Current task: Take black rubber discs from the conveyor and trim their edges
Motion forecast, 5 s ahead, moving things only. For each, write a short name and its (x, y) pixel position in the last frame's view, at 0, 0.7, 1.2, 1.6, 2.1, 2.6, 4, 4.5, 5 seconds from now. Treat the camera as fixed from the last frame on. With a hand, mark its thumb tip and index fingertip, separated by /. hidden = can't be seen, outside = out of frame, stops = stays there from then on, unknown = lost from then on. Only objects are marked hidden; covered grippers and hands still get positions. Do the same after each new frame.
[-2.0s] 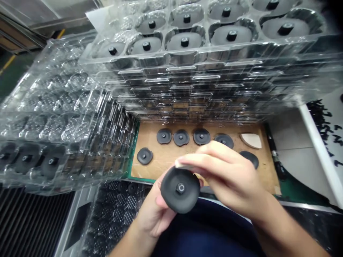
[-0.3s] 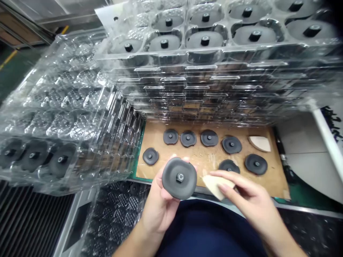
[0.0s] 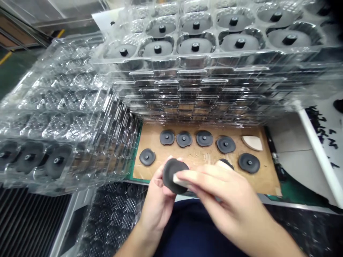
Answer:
black rubber disc: (175, 176) (179, 180) (181, 174) (184, 188) (188, 186) (188, 177) (198, 195) (188, 191) (192, 221)
cream wedge-shaped sponge: (181, 181) (210, 199) (221, 172) (186, 181) (192, 205) (210, 176) (213, 202) (226, 238) (230, 229)
left hand: (173, 190)/(172, 160) (177, 192)/(174, 158) (175, 171)/(179, 158) (188, 184)/(187, 165) (192, 191)/(188, 163) (191, 187)/(181, 157) (196, 208)/(195, 172) (178, 197)/(185, 174) (184, 232)/(190, 199)
right hand: (198, 185)/(177, 181) (211, 194)/(204, 188) (220, 172)/(214, 164) (190, 189)/(175, 183) (206, 199)/(188, 194) (217, 192)/(202, 181) (229, 206)/(210, 197) (225, 231)/(214, 225) (232, 228)/(222, 210)

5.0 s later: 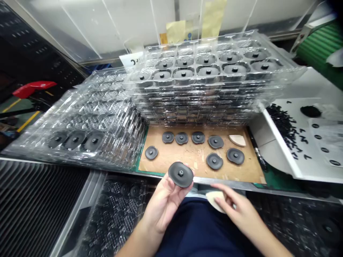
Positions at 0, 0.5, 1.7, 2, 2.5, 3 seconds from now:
black rubber disc: (181, 174) (169, 164) (178, 152) (171, 150) (181, 162) (181, 171)
cream wedge-shaped sponge: (215, 200) (164, 153) (172, 134) (175, 155) (179, 155) (179, 155)
left hand: (174, 175)/(180, 165) (175, 161)/(176, 152) (178, 149)/(184, 146) (163, 146)/(177, 145) (186, 173)/(159, 139) (168, 166)/(177, 181)
right hand: (215, 196)/(210, 187) (175, 155)/(166, 154) (180, 129)/(171, 130) (177, 150)/(173, 151) (195, 160)/(189, 156) (187, 167)/(192, 182)

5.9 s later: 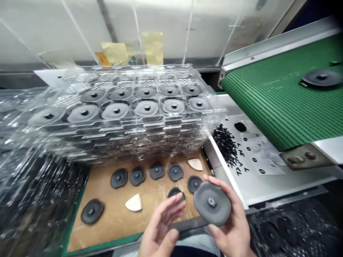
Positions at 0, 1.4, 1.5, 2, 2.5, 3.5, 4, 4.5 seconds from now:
black rubber disc: (212, 203) (82, 236) (81, 239) (105, 215) (97, 221) (97, 221) (104, 212) (104, 231)
cream wedge-shaped sponge: (134, 203) (137, 206) (137, 206) (135, 209) (108, 230) (107, 242) (146, 217) (135, 219)
right hand: (211, 218)/(221, 183) (136, 215)/(137, 204) (135, 215)/(136, 205) (133, 216)/(131, 208) (116, 229)/(101, 224) (115, 238)/(100, 234) (142, 207)/(140, 207) (106, 231)/(94, 228)

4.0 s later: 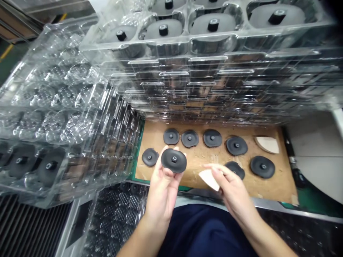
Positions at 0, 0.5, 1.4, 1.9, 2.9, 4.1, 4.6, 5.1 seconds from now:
black rubber disc: (174, 161) (180, 178) (207, 199) (199, 193) (185, 181) (200, 207) (199, 200) (199, 188)
cream wedge-shaped sponge: (210, 178) (213, 179) (224, 182) (198, 173) (192, 210) (218, 210) (220, 204) hidden
left hand: (172, 165)/(169, 149) (190, 178)/(190, 163) (211, 202)/(202, 173) unknown
right hand: (208, 169)/(201, 167) (195, 183)/(180, 175) (215, 187)/(190, 190) (213, 174)/(190, 173) (200, 201)/(183, 192) (218, 195)/(192, 203) (223, 211)/(202, 200) (231, 211)/(212, 189)

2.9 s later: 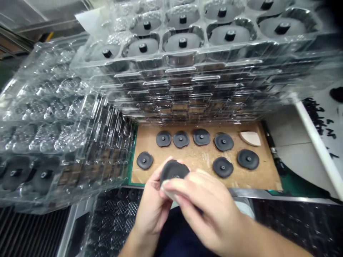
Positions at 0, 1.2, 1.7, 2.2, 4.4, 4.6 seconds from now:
black rubber disc: (174, 175) (186, 196) (184, 189) (184, 179) (184, 192) (183, 190)
cream wedge-shaped sponge: (169, 191) (189, 187) (189, 179) (202, 176) (186, 170) (162, 174)
left hand: (179, 181)/(174, 159) (185, 189)/(194, 172) (175, 198)/(184, 164) (189, 189)/(177, 159) (183, 188)/(184, 179) (177, 187)/(176, 167)
right hand: (184, 189)/(169, 183) (198, 182)/(178, 192) (202, 195)/(184, 187) (206, 192)/(188, 175) (186, 176)/(170, 177) (186, 171)/(168, 175)

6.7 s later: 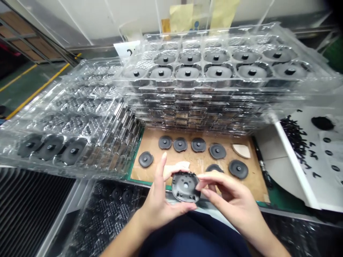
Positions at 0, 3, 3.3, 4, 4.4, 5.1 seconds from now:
black rubber disc: hidden outside (184, 178) (160, 163) (173, 165) (186, 171)
cream wedge-shaped sponge: (181, 166) (181, 166) (181, 166) (176, 171) (173, 171) (197, 177)
right hand: (202, 192)/(196, 183) (319, 109)/outside (171, 193)/(179, 161) (179, 169)/(175, 167) (174, 166)/(164, 162) (200, 182)/(189, 177)

